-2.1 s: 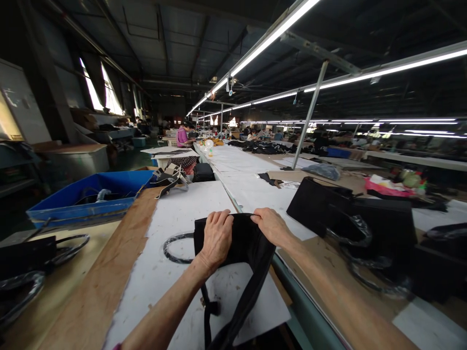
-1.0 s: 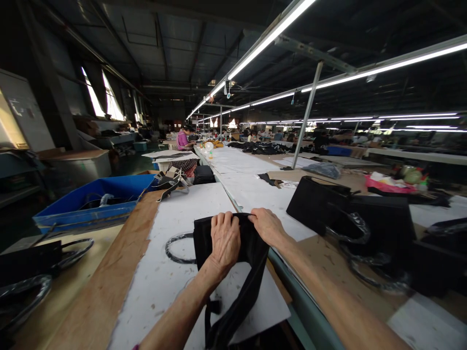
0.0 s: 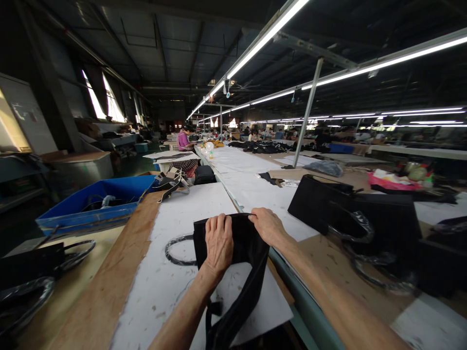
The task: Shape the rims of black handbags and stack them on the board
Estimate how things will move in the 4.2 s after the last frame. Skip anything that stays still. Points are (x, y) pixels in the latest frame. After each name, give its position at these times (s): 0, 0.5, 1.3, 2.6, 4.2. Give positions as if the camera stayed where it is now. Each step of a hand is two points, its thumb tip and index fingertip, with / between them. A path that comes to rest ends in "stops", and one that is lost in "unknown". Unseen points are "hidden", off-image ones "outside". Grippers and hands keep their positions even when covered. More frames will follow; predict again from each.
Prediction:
black handbag with wrapped handles: (241, 256) (241, 257) (240, 255) (238, 256) (228, 264)
left hand: (228, 227)/(231, 219) (234, 225)/(237, 225) (237, 220)/(240, 220) (236, 218)/(239, 210) (204, 232)/(209, 230)
right hand: (252, 217)/(252, 222) (251, 218)/(251, 221) (251, 217)/(250, 220) (247, 221)/(247, 220) (213, 228)/(219, 234)

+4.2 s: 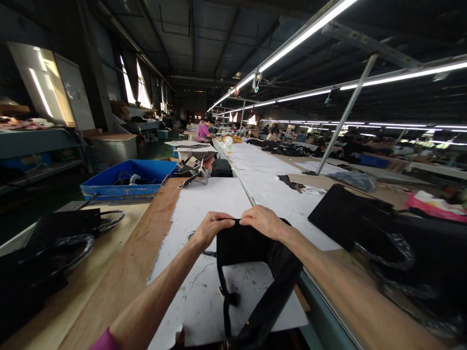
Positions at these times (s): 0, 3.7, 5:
black handbag with wrapped handles: (255, 259) hidden (77, 232)
black handbag with gold zipper pull: (354, 224) (260, 235) (233, 267)
left hand: (234, 223)/(238, 222) (270, 275)/(247, 238) (195, 333)/(191, 278)
right hand: (242, 221)/(246, 229) (255, 314)/(249, 294) (239, 292)/(231, 285)

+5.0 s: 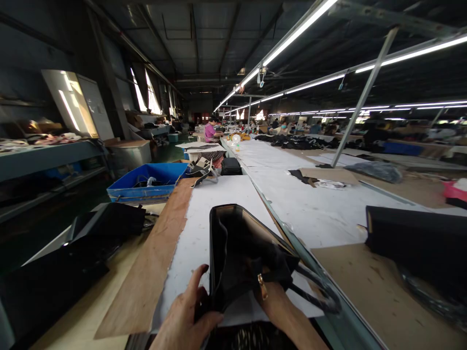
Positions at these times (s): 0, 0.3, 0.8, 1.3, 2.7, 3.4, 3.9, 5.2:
black handbag with gold zipper pull: (244, 258) (248, 257) (249, 261) (259, 261) (258, 253) (258, 256) (267, 263) (285, 277)
left hand: (211, 311)/(206, 266) (226, 287)/(219, 252) (242, 237)/(245, 238) (257, 232)/(262, 230) (252, 212)/(253, 215) (252, 212)/(254, 215) (238, 222)/(242, 196) (256, 219)/(258, 220)
right hand: (250, 280)/(242, 274) (308, 295)/(307, 270) (289, 259)/(285, 237) (303, 256)/(294, 242) (299, 233)/(297, 234) (271, 218)/(273, 224) (272, 219)/(277, 222) (268, 217)/(269, 222)

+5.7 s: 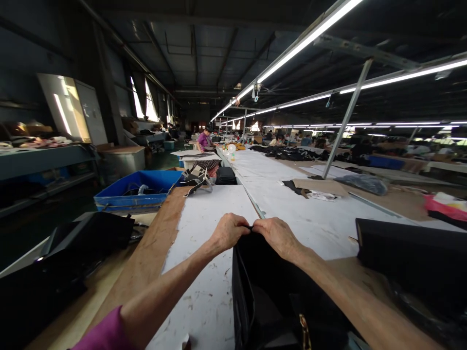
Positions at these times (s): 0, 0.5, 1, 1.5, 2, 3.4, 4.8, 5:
black handbag with gold zipper pull: (277, 290) (256, 278) (261, 281) (281, 294) (280, 286) (260, 283) (262, 287) (262, 287)
left hand: (247, 231)/(250, 232) (271, 234)/(272, 222) (233, 291)/(227, 245) (239, 260)/(242, 249) (247, 245)/(250, 234) (240, 244)/(242, 237) (235, 246)/(239, 247) (235, 247)/(240, 251)
right hand: (253, 227)/(255, 235) (268, 237)/(270, 232) (273, 234)/(266, 229) (301, 253)/(301, 255) (310, 248)/(308, 253) (280, 245)/(270, 239) (273, 235)/(277, 244) (274, 235)/(278, 243)

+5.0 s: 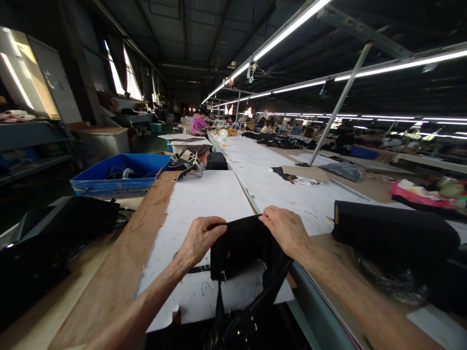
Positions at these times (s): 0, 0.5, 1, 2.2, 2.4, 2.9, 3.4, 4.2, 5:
black handbag with gold zipper pull: (250, 262) (251, 260) (255, 258) (262, 254) stops
left hand: (225, 227)/(229, 231) (252, 221)/(250, 223) (251, 223)/(252, 225) (265, 222)/(269, 216) (269, 220)/(270, 218) (270, 228)/(271, 230) (266, 219)/(266, 220) (268, 212)/(269, 212) (270, 216)/(272, 217)
right hand: (262, 216)/(266, 223) (264, 216)/(267, 221) (291, 231)/(292, 238) (297, 229)/(307, 237) (297, 229)/(306, 237) (296, 226)/(300, 233) (293, 225)/(301, 234) (292, 223)/(298, 233) (287, 221)/(289, 227)

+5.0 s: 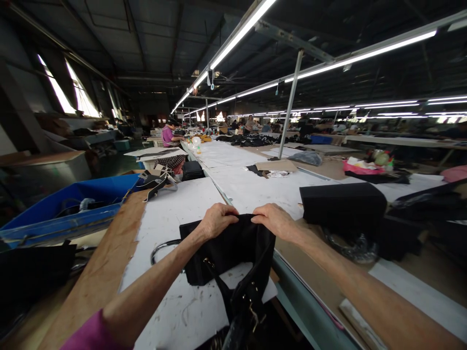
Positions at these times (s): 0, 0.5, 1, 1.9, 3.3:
left hand: (236, 220)/(240, 220) (229, 230)/(231, 214) (231, 224)/(229, 221) (230, 220)/(231, 224) (251, 223)/(252, 223)
right hand: (253, 220)/(256, 226) (244, 218)/(246, 226) (243, 217)/(248, 225) (239, 221)/(241, 222) (256, 227)/(262, 233)

